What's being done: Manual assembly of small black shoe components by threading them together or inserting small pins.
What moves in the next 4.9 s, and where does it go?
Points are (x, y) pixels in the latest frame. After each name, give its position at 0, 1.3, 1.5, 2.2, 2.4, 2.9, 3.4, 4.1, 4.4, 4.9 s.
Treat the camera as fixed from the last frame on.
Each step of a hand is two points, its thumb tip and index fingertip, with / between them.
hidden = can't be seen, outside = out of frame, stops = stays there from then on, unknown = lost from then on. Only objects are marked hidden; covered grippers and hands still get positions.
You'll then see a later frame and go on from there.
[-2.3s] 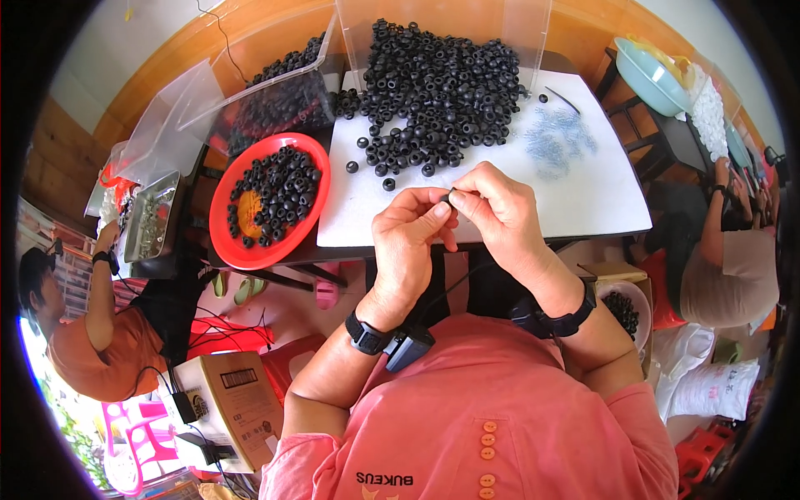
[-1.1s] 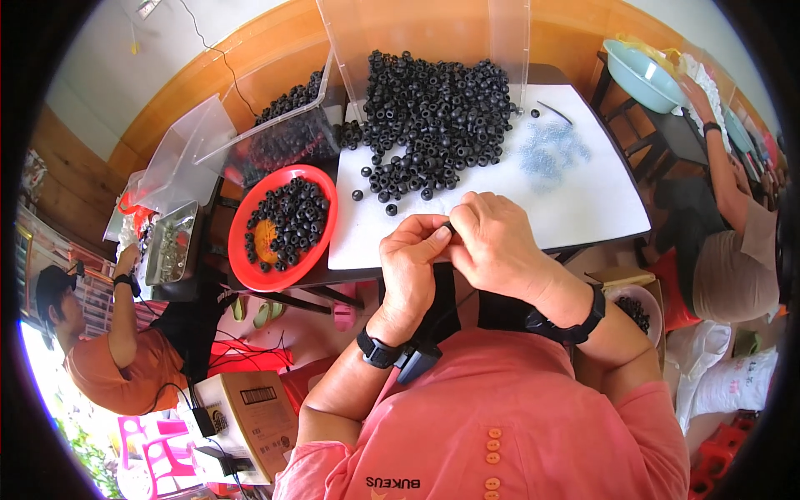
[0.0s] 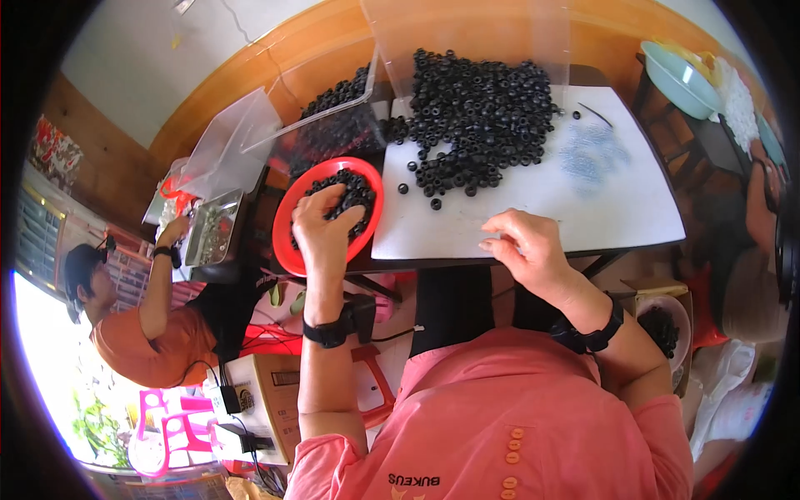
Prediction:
left hand: (356, 206)/(347, 191) (613, 375)/(630, 367) (594, 426)/(614, 423) (576, 389)/(588, 380) (551, 356)/(551, 348) (570, 400)/(583, 394) (583, 441)/(601, 436) (561, 388)/(576, 378) (552, 379)/(565, 366) (547, 363)/(551, 351)
right hand: (482, 246)/(488, 231) (494, 335)/(475, 313) (509, 404)/(491, 369) (492, 403)/(511, 371) (502, 380)/(512, 345) (527, 360)/(539, 330) (535, 416)/(551, 378) (537, 384)/(550, 347) (535, 383)/(550, 353) (531, 338)/(534, 328)

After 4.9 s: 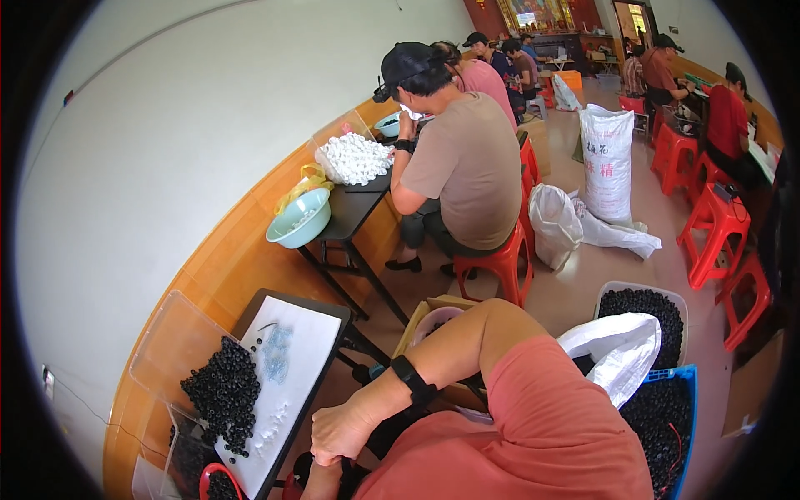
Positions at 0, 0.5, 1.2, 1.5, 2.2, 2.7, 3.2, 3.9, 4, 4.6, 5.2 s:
black strap with camera module: hidden hidden (355, 480) (354, 489) (354, 496) (346, 490) (327, 466) (338, 465) (338, 465) (334, 441) (392, 294)
left hand: (388, 454)/(388, 446) (391, 453)/(395, 448) (401, 453)/(408, 446) (398, 450)/(406, 437) (404, 469)/(412, 453) (386, 464)/(397, 452) (311, 431)/(310, 419) (345, 449)/(329, 429) (346, 451)/(328, 428) (343, 458)/(330, 442) (344, 452)/(343, 443)
right hand: (354, 459)/(343, 454) (364, 461)/(358, 453) (341, 455)/(345, 438) (304, 476)/(323, 459) (306, 473)/(333, 462) (313, 456)/(340, 446) (341, 477)/(330, 454) (353, 475)/(339, 454) (354, 476)/(340, 456) (345, 454)/(337, 433) (386, 308)/(397, 297)

